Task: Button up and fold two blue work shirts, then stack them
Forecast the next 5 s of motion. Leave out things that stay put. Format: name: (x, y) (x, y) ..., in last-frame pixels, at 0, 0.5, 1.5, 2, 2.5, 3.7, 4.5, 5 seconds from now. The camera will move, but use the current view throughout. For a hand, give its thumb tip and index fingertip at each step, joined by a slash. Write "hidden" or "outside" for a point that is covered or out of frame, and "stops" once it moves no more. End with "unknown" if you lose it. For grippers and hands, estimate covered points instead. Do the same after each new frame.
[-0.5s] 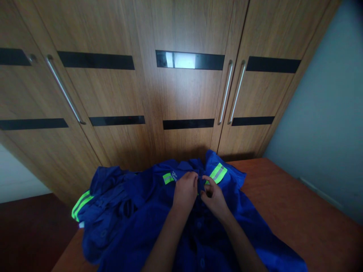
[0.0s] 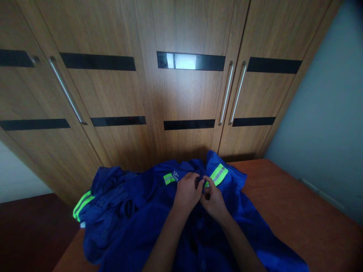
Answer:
blue work shirt with reflective stripe: (201, 225) (201, 226) (202, 226) (202, 226) (202, 226) (200, 223) (199, 216) (200, 218)
left hand: (201, 181)/(201, 179) (196, 181)/(199, 180) (201, 182)/(205, 179) (202, 182)/(204, 182) (202, 182)/(203, 181) (197, 189)/(197, 190) (188, 176)/(191, 177) (194, 171)/(189, 166)
right hand: (201, 195)/(202, 178) (198, 199)/(197, 179) (207, 182)/(206, 184) (205, 184)/(205, 185) (207, 183)/(206, 185) (209, 181)/(207, 183) (204, 166)/(203, 167) (213, 171)/(212, 169)

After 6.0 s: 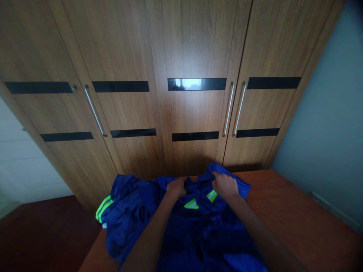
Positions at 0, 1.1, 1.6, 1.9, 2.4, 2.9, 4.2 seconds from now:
blue work shirt with reflective stripe: (205, 230) (206, 226) (205, 218) (205, 214) (203, 216) (203, 225) (207, 228)
left hand: (186, 188)/(183, 184) (178, 162)/(182, 157) (171, 160)/(173, 155) (174, 149)/(176, 145) (186, 168)/(187, 157) (138, 234)/(138, 231) (166, 242)/(166, 249)
right hand: (217, 181)/(214, 177) (206, 165)/(204, 156) (220, 149)/(218, 146) (220, 145)/(217, 142) (209, 163)/(209, 152) (223, 216)/(217, 207) (246, 197)/(245, 200)

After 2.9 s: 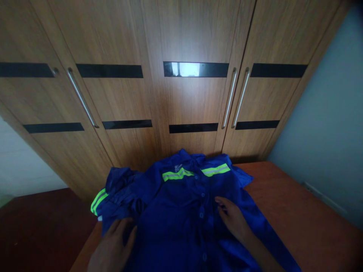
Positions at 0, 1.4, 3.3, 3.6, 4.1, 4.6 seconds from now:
blue work shirt with reflective stripe: (201, 216) (204, 219) (209, 219) (203, 219) (201, 219) (206, 205)
left hand: (135, 227)/(135, 223) (164, 234)/(163, 240) (169, 180)/(163, 175) (144, 172)/(139, 166) (146, 182)/(150, 184) (140, 171)/(135, 161)
right hand: (221, 207)/(215, 199) (244, 188)/(242, 191) (252, 191)/(249, 193) (252, 193)/(246, 193) (245, 183)/(241, 190) (257, 163)/(255, 166)

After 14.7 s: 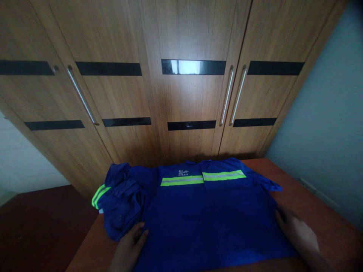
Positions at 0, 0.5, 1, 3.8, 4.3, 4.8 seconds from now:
blue work shirt with reflective stripe: (209, 213) (214, 226) (214, 228) hidden hidden hidden
right hand: (277, 212)/(277, 208) (297, 234)/(292, 229) (283, 216)/(284, 217) unknown

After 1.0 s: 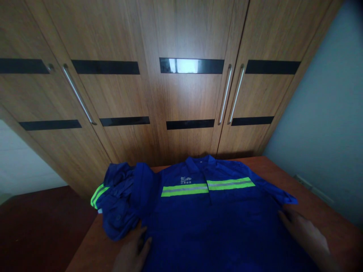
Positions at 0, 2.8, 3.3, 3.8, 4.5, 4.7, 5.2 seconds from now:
left hand: (149, 236)/(148, 229) (171, 248)/(179, 225) (171, 249)/(179, 227) (172, 249)/(179, 226) (169, 240)/(174, 222) (147, 216)/(150, 211) (144, 187)/(141, 187)

